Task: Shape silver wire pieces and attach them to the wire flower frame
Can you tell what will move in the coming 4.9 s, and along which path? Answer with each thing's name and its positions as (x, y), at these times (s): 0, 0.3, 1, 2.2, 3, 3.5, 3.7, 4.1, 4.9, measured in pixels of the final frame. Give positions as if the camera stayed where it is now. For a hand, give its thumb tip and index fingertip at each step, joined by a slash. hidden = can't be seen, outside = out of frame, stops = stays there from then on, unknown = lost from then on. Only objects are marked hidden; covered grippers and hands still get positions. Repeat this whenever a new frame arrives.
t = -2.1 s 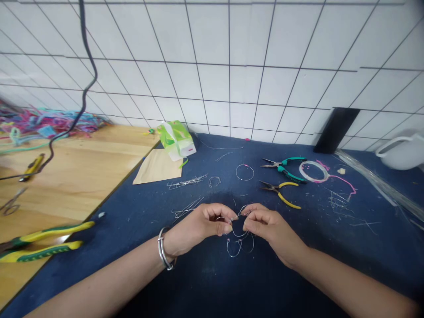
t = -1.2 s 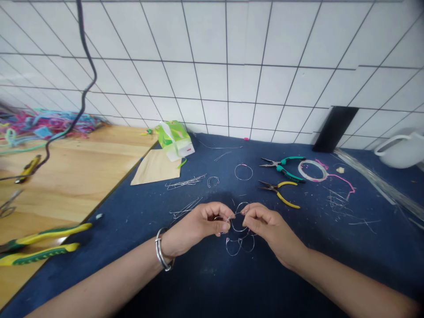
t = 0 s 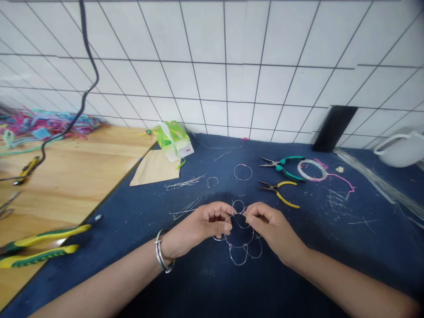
silver wire flower frame: (238, 231) (239, 234) (238, 240) (241, 242) (232, 225) (235, 239) (235, 239) (236, 241) (236, 246)
left hand: (232, 227)/(237, 215) (238, 220)/(238, 222) (237, 218)/(235, 225) (239, 225)/(236, 230) (226, 209)/(226, 215) (233, 218)/(232, 224) stops
right hand: (251, 217)/(252, 225) (251, 219)/(252, 229) (251, 222)/(252, 234) (249, 219)/(246, 223) (256, 208)/(256, 212) (249, 216)/(245, 216) stops

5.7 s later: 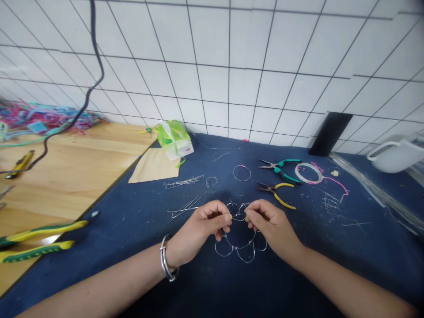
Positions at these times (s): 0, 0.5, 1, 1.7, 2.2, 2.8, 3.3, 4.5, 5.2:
silver wire flower frame: (238, 232) (235, 230) (235, 231) (234, 233) (235, 234) (234, 235) (234, 235) (237, 248) (245, 253)
left hand: (232, 215)/(230, 220) (231, 215)/(229, 219) (232, 221)/(231, 220) (230, 217)/(229, 217) (231, 223)/(234, 219) (232, 222)/(235, 221) (229, 221)/(235, 220) (235, 232)/(236, 237) (242, 235)/(241, 239)
right hand: (250, 212)/(248, 216) (252, 223)/(241, 220) (252, 225)/(243, 221) (250, 226)/(243, 224) (251, 228)/(244, 223) (250, 229)/(243, 224) (249, 230)/(242, 226) (261, 234)/(257, 225) (266, 235)/(260, 227)

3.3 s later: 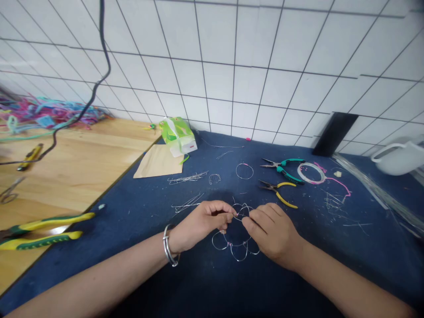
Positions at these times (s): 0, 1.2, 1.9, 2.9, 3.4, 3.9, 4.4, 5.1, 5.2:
silver wire flower frame: (237, 231) (240, 244) (247, 248) (244, 247) (244, 248) (243, 249) (243, 253) (240, 254) (239, 256)
left hand: (232, 217)/(238, 216) (238, 228)/(238, 233) (244, 232)/(243, 235) (242, 229)/(241, 233) (241, 232)/(241, 233) (241, 232)/(241, 234) (243, 233)/(241, 237) stops
right hand: (251, 226)/(245, 223) (263, 231)/(260, 222) (268, 232)/(262, 224) (267, 232)/(260, 228) (267, 233)/(255, 220) (268, 235)/(253, 221) (264, 232)/(257, 224) (265, 230)/(258, 228) (265, 229)/(256, 228)

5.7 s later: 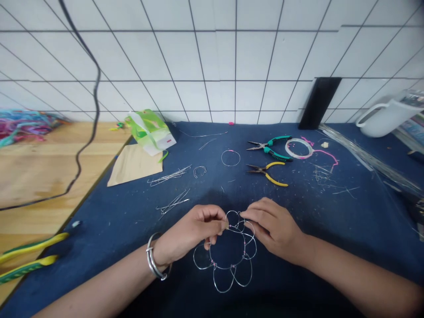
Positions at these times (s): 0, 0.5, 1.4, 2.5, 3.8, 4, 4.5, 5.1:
silver wire flower frame: (227, 250) (227, 249) (230, 242) (233, 241) (234, 239) (234, 238) (235, 243) (237, 247)
left hand: (225, 226)/(227, 229) (227, 226)/(228, 231) (230, 222)/(230, 227) (230, 224)/(229, 227) (221, 223)/(225, 231) (222, 223)/(225, 230) (225, 234)/(227, 243) (225, 237)/(227, 246)
right hand: (251, 225)/(241, 216) (247, 221)/(242, 216) (247, 225)/(244, 221) (252, 222)/(247, 220) (249, 222)/(262, 236) (247, 220)/(262, 237) (249, 227)/(261, 248) (246, 235)/(245, 251)

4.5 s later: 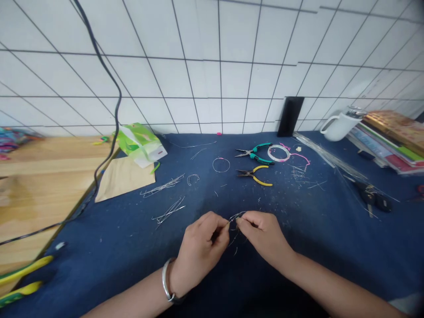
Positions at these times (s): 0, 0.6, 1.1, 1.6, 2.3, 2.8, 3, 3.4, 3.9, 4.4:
silver wire flower frame: (232, 233) (234, 236) (236, 237) (238, 243) stops
left hand: (223, 227)/(226, 234) (223, 229)/(226, 236) (228, 233)/(229, 240) (232, 238)/(232, 246) (230, 235)/(230, 243) (230, 240)/(232, 248) (231, 239)/(232, 249) (232, 236)/(231, 244) (232, 241)/(235, 248) (232, 240)/(237, 244)
right hand: (242, 219)/(254, 234) (241, 225)/(241, 239) (244, 222)/(246, 240) (246, 227)/(254, 244) (248, 232)/(261, 247) (248, 236)/(253, 249) (247, 236)/(249, 247) (249, 235)/(256, 251) (251, 234)/(260, 251) (247, 239)/(248, 248)

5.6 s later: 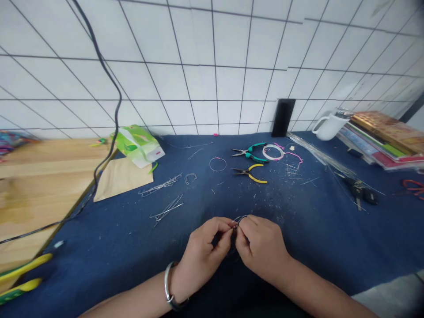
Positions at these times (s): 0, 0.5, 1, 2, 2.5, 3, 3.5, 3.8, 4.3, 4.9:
silver wire flower frame: (235, 233) (233, 236) (233, 237) (234, 235) (235, 236) (234, 237) (232, 240) (233, 237) (237, 244) (235, 241)
left hand: (229, 232)/(232, 235) (227, 223)/(228, 230) (229, 227)/(230, 233) (228, 227)/(230, 233) (229, 235)/(233, 238) (227, 233)/(232, 236) (228, 225)/(229, 231) (230, 221)/(232, 227) (235, 228)/(234, 236) (231, 225)/(230, 235)
right hand: (243, 230)/(243, 238) (240, 232)/(242, 239) (245, 227)/(249, 241) (244, 223)/(253, 239) (246, 225)/(250, 240) (243, 231)/(244, 240) (242, 234)/(244, 241) (245, 229)/(244, 237) (247, 223)/(243, 230) (247, 228)/(241, 222)

